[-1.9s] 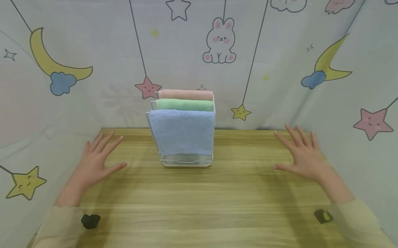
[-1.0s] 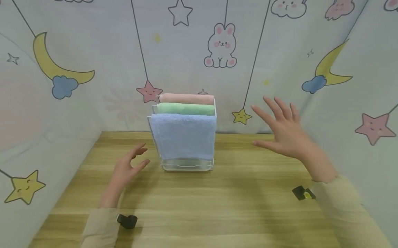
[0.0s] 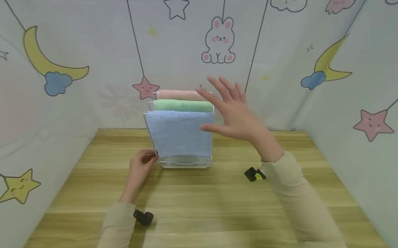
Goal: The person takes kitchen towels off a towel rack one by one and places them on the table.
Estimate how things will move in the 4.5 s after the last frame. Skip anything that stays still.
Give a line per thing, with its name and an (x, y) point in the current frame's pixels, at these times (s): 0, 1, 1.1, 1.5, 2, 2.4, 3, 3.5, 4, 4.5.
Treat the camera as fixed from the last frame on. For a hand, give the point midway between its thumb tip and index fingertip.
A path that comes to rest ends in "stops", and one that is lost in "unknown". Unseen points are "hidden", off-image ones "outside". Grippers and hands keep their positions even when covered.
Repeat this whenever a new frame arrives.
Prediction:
blue towel: (182, 134) (182, 134) (182, 134) (182, 134) (182, 134) (181, 135) (182, 134) (182, 130) (186, 116) (195, 93)
right hand: (196, 110) (173, 118) (172, 118) (173, 116) (175, 117) (176, 116) (176, 116) (176, 110) (181, 90) (197, 60)

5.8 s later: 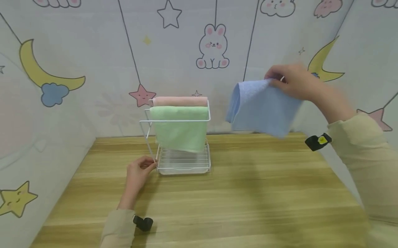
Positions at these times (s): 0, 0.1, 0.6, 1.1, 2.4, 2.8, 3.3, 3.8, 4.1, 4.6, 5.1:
blue towel: (264, 108) (264, 115) (247, 140) (242, 153) (236, 151) (236, 151) (237, 151) (234, 156) stops
right hand: (262, 82) (261, 90) (252, 123) (242, 138) (233, 133) (232, 134) (232, 136) (232, 136) (231, 137) (232, 128) (226, 106)

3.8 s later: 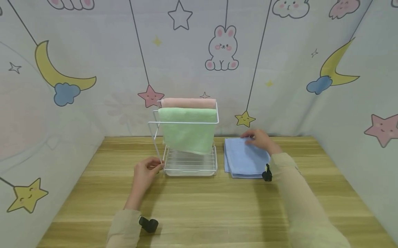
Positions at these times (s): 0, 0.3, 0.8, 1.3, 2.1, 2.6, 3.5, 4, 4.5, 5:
right hand: (240, 139) (239, 139) (240, 130) (234, 108) (202, 95) (184, 103) (183, 113) stops

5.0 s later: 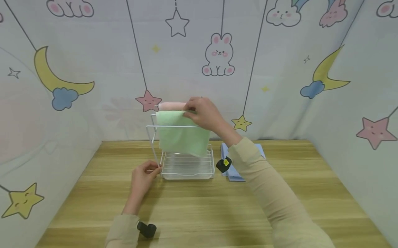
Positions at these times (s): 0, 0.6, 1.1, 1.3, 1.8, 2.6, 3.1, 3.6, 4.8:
green towel: (184, 133) (184, 131) (184, 118) (185, 112) (193, 83) (258, 96) (275, 130) (290, 143) (304, 167)
right hand: (181, 114) (182, 110) (183, 95) (184, 87) (198, 53) (262, 68) (276, 106) (290, 122) (298, 143)

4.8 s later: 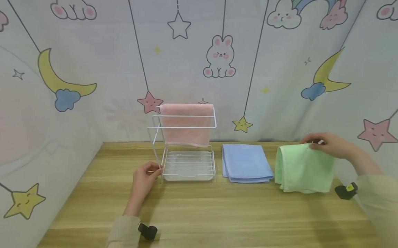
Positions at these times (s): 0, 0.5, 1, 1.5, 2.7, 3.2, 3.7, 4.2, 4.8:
green towel: (305, 168) (293, 160) (292, 158) (290, 159) (293, 163) (289, 167) stops
right hand: (298, 144) (288, 140) (283, 138) (281, 138) (280, 140) (279, 141) (278, 136) (275, 120) (253, 99)

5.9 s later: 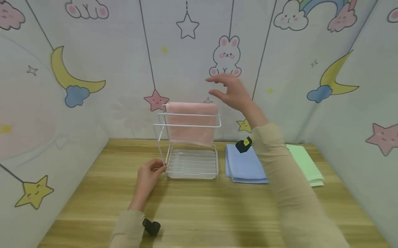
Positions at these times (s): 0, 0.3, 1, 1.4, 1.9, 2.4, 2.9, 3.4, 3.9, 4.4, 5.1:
right hand: (205, 87) (192, 89) (188, 102) (187, 105) (187, 106) (188, 106) (189, 106) (189, 105) stops

